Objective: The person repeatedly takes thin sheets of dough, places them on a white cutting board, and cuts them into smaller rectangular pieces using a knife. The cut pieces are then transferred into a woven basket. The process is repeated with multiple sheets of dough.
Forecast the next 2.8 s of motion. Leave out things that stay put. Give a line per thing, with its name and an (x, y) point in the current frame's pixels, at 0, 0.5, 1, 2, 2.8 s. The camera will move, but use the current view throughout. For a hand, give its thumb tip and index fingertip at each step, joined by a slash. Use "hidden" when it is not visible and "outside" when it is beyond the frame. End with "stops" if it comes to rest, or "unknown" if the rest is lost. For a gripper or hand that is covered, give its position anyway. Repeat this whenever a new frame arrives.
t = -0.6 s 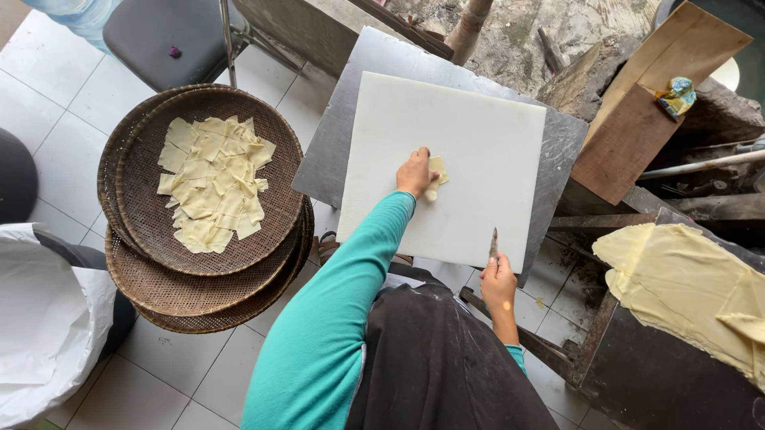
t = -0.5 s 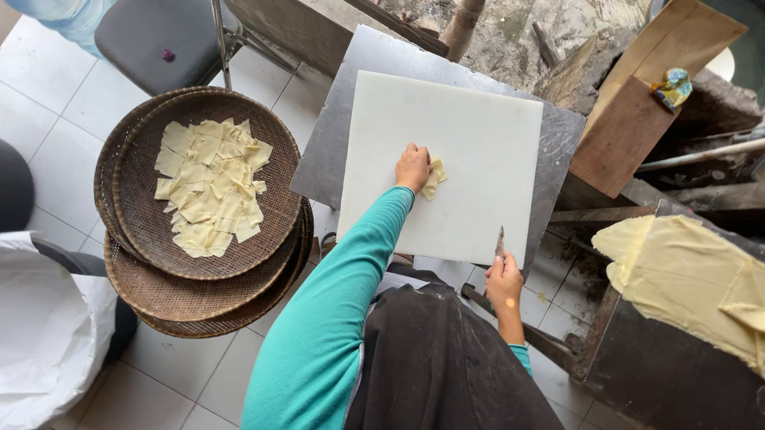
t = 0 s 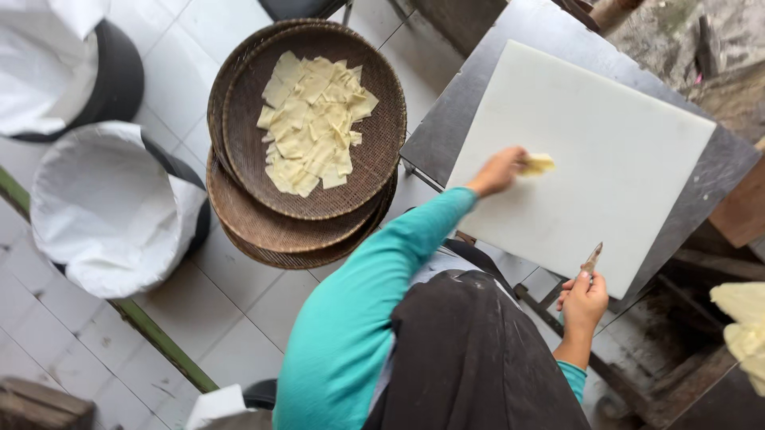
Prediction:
small knife with teal handle: (589, 265) (758, 362) outside outside outside
left hand: (514, 161)/(527, 152) (387, 167)/(364, 155) outside outside outside
right hand: (586, 271)/(580, 267) (732, 349)/(730, 352) outside outside outside

